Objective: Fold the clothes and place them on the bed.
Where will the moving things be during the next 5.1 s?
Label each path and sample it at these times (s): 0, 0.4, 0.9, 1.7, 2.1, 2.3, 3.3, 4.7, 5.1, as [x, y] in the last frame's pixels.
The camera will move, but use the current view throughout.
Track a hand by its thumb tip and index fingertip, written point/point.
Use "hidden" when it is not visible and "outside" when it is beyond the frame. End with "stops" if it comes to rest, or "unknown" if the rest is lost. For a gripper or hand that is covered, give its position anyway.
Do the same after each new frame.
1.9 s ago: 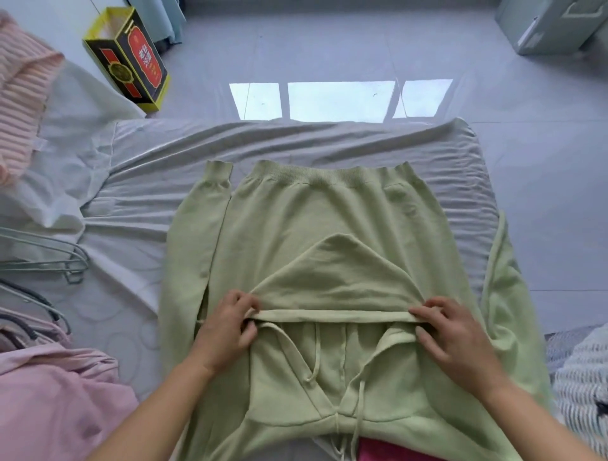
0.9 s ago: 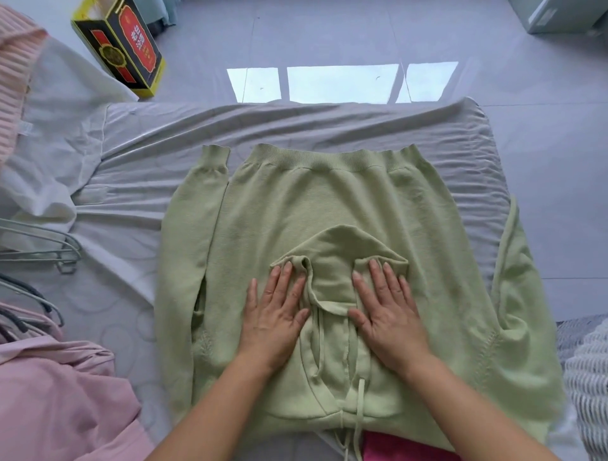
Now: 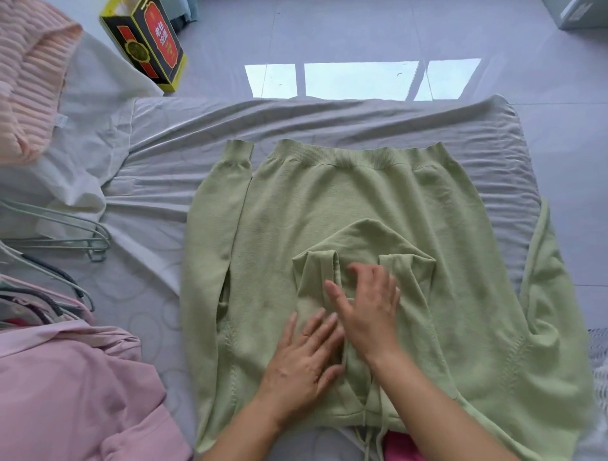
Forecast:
light green hoodie: [363, 297] [364, 297] [362, 294] [371, 289] [373, 294] [373, 290] [408, 291] [400, 299] [402, 298]
left hand: [344, 356]/[341, 326] [303, 270]/[296, 273] [295, 304]/[286, 271] [340, 302]/[333, 300] [257, 387]/[240, 342] [265, 333]/[241, 321] [385, 262]/[355, 231] [303, 370]/[277, 360] [304, 358]/[290, 375]
right hand: [327, 277]/[344, 267] [335, 273]/[336, 274] [311, 304]/[319, 272] [423, 224]/[372, 235] [334, 275]/[346, 269] [406, 243]/[403, 248] [539, 214]/[537, 167] [368, 322]/[377, 281] [443, 446]/[443, 416]

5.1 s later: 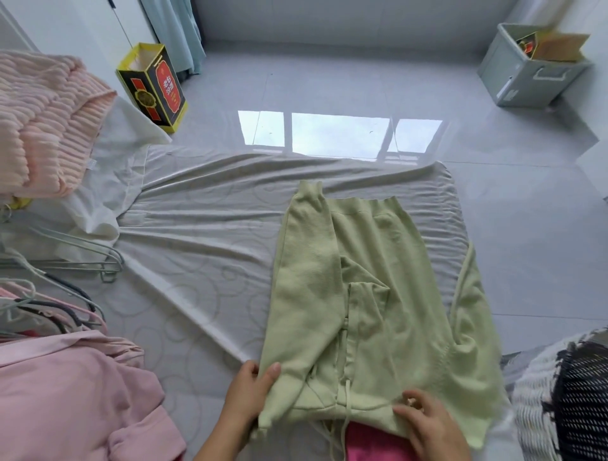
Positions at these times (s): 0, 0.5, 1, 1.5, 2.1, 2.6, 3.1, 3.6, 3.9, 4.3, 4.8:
light green hoodie: [361, 314] [371, 359] [361, 441] [379, 450] [317, 432] [304, 447] outside outside outside [323, 445] [313, 453]
left hand: [285, 360]/[272, 376] [262, 430]/[258, 453] outside [372, 446]/[384, 454] [266, 420]/[239, 382] [146, 410]/[154, 410] [46, 433]/[80, 406] outside/[90, 453] [189, 364]/[189, 364] [314, 409]/[291, 388] outside
right hand: [390, 431]/[390, 406] outside/[404, 435] outside/[484, 452] [439, 409]/[441, 399] [378, 366]/[374, 371] [322, 350]/[322, 338] outside outside outside outside outside

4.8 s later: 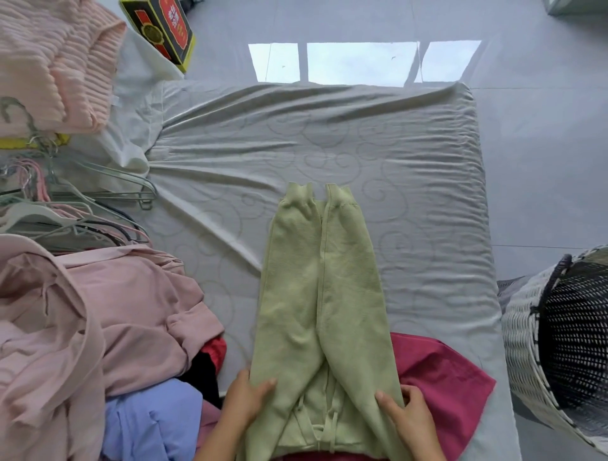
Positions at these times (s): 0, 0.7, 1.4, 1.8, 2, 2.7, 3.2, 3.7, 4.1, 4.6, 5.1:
light green hoodie: [321, 328] [317, 250] [322, 238] [321, 243] [338, 240] [405, 203] [408, 210] stops
pale pink hooded zip jacket: [46, 337] [46, 337] [46, 337] [46, 337] [46, 337] [46, 337] [46, 337] [46, 337] [77, 357] [83, 353] [72, 365]
left hand: [277, 381]/[264, 377] [256, 212]/[270, 232] [278, 240]/[274, 237] [280, 231]/[279, 225] [300, 227]/[297, 213] [371, 235]/[359, 213] [357, 258]/[347, 241] [189, 379]/[184, 376] outside outside outside
right hand: [373, 396]/[386, 392] [386, 218]/[375, 234] [361, 213]/[359, 212] [367, 233]/[360, 234] [391, 225]/[383, 227] [443, 224]/[459, 209] [450, 253]/[462, 239] [340, 343]/[319, 346] [76, 393]/[58, 412] outside outside

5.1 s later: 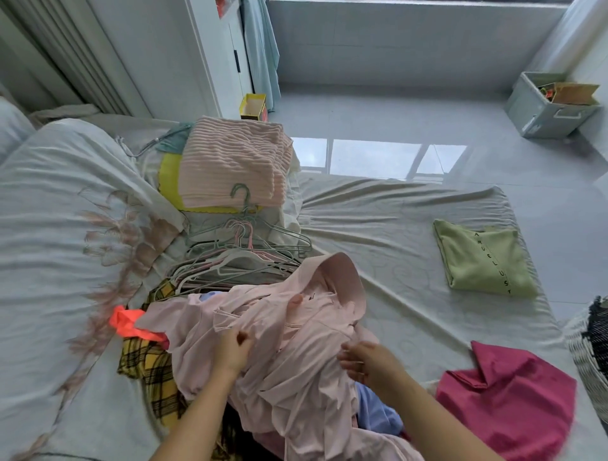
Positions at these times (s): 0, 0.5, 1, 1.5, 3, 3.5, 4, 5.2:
pale pink hooded zip jacket: [290, 361] [291, 359] [293, 357] [305, 356] [453, 284] [475, 270] [531, 282] [512, 240]
left hand: [253, 342]/[253, 342] [311, 361]/[313, 352] [321, 360]/[316, 346] [348, 316]/[345, 308] [556, 219]/[575, 235] unknown
right hand: [342, 346]/[339, 349] [311, 347]/[309, 357] [327, 338]/[334, 345] [349, 299]/[358, 314] outside outside outside outside

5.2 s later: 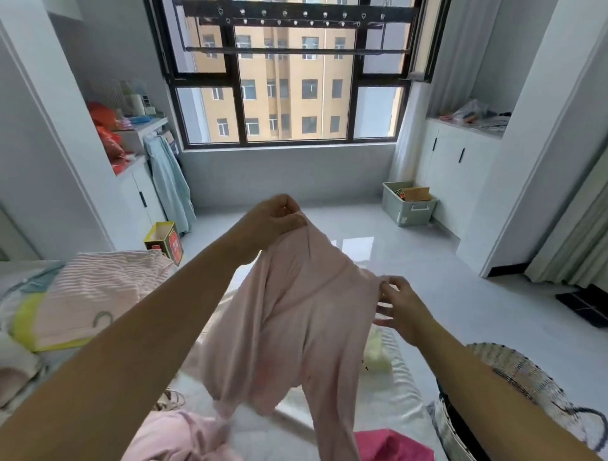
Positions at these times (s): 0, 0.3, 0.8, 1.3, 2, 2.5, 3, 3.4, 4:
pale pink hooded zip jacket: [299, 323] [291, 328] [331, 327] [316, 327] [330, 349] [323, 304] [327, 314] [334, 447] [332, 453]
left hand: [302, 217]/[298, 217] [270, 229]/[264, 227] [244, 289]/[237, 290] [238, 246]/[231, 245] [224, 272]/[233, 273] [234, 232]/[236, 235] [256, 315]/[262, 320] outside [293, 447]/[300, 426]
right hand: [370, 282]/[372, 285] [340, 312]/[337, 314] [369, 221]/[363, 230] [399, 243]/[400, 244] [397, 291]/[399, 298] [387, 227]/[390, 231] [402, 315]/[413, 319] outside [376, 447]/[359, 416]

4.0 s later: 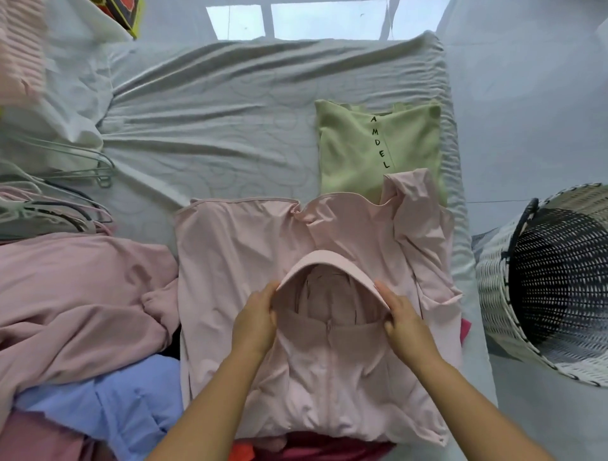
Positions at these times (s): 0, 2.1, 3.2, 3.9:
left hand: [267, 305]/[281, 279] [192, 294]/[191, 293] [314, 382]/[304, 336] [211, 449]/[195, 403]
right hand: [390, 318]/[374, 277] [309, 443]/[286, 426] [388, 300]/[366, 301] [323, 298]/[330, 279]

